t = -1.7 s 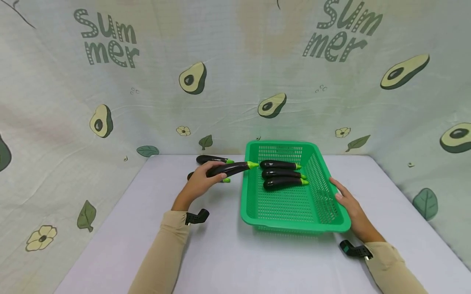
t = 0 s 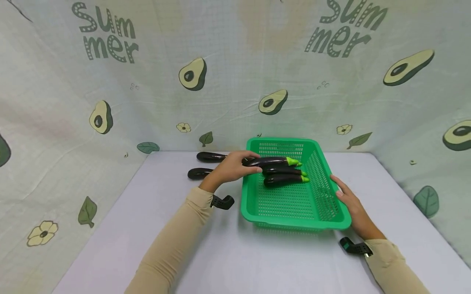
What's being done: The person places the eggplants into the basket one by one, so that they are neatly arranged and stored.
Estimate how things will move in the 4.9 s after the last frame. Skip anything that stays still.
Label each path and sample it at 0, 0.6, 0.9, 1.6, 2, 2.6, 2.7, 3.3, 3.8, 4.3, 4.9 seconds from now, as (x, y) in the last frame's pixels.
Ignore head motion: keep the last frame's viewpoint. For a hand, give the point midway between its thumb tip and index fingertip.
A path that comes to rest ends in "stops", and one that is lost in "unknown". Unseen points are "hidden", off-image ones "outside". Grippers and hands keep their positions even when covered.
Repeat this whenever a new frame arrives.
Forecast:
dark purple eggplant with green stem: (269, 163) (277, 166) (283, 164) (292, 166) (290, 172) (290, 178) (290, 178) (289, 180) (288, 182) (286, 185) (286, 186)
left hand: (263, 164) (269, 168) (275, 166) (285, 171) (285, 176) (285, 180) (285, 180) (284, 182) (283, 185) stops

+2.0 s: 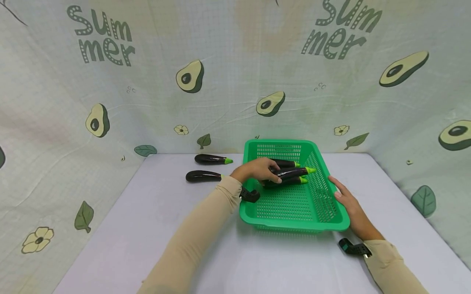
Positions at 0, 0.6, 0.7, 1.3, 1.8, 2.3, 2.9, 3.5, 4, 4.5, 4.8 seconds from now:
dark purple eggplant with green stem: (288, 173) (288, 179) (288, 179) (287, 181) (286, 184) (284, 186) stops
left hand: (283, 177) (283, 182) (283, 182) (282, 184) (281, 186) (280, 187) (280, 188) (279, 188) (279, 189) (278, 190) (276, 191)

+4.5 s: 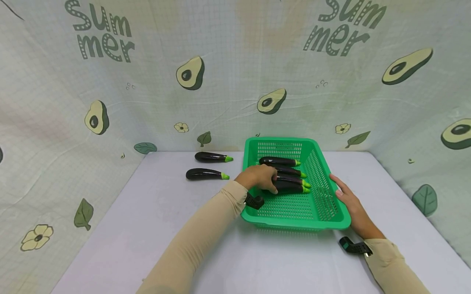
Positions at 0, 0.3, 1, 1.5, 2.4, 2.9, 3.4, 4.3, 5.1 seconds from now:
left hand: (279, 189) (277, 190) (277, 190) (278, 188) (278, 185) (272, 165) (246, 156) (207, 159) (197, 166)

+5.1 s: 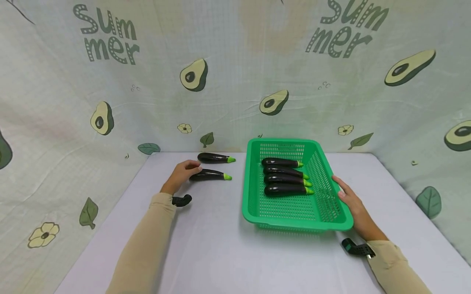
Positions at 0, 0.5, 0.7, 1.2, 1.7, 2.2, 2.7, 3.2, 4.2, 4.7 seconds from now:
dark purple eggplant with green stem: (209, 175) (209, 175) (209, 174) (209, 174) (208, 172) (208, 170) (204, 167) (208, 165) (219, 162) (225, 164)
left hand: (200, 167) (202, 171) (202, 172) (202, 173) (202, 173) (201, 172) (198, 170) (201, 168) (212, 166) (220, 167)

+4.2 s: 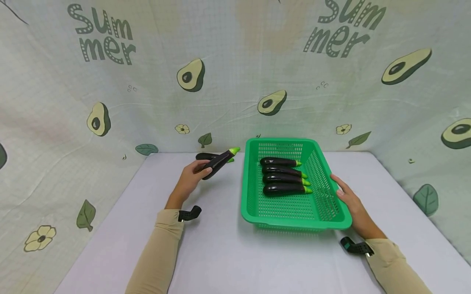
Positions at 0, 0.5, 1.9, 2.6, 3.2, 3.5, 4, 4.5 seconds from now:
dark purple eggplant with green stem: (217, 163) (224, 165) (250, 169) (264, 163) (275, 167) (279, 168) (286, 173) (292, 177)
left hand: (210, 166) (218, 168) (242, 171) (254, 164) (266, 166) (270, 166) (278, 169) (283, 174)

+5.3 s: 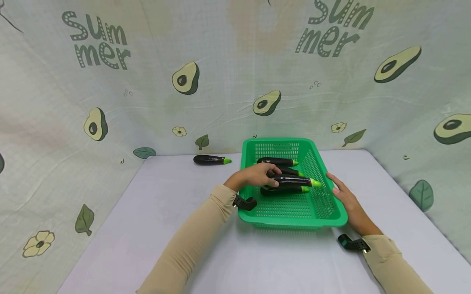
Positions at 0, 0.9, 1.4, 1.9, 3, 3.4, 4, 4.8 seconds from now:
dark purple eggplant with green stem: (291, 180) (293, 189) (293, 190) (293, 192) (285, 195) (285, 195) (287, 197) (285, 202)
left hand: (283, 181) (285, 191) (285, 193) (283, 195) (281, 196) (280, 197) (277, 198) (280, 193)

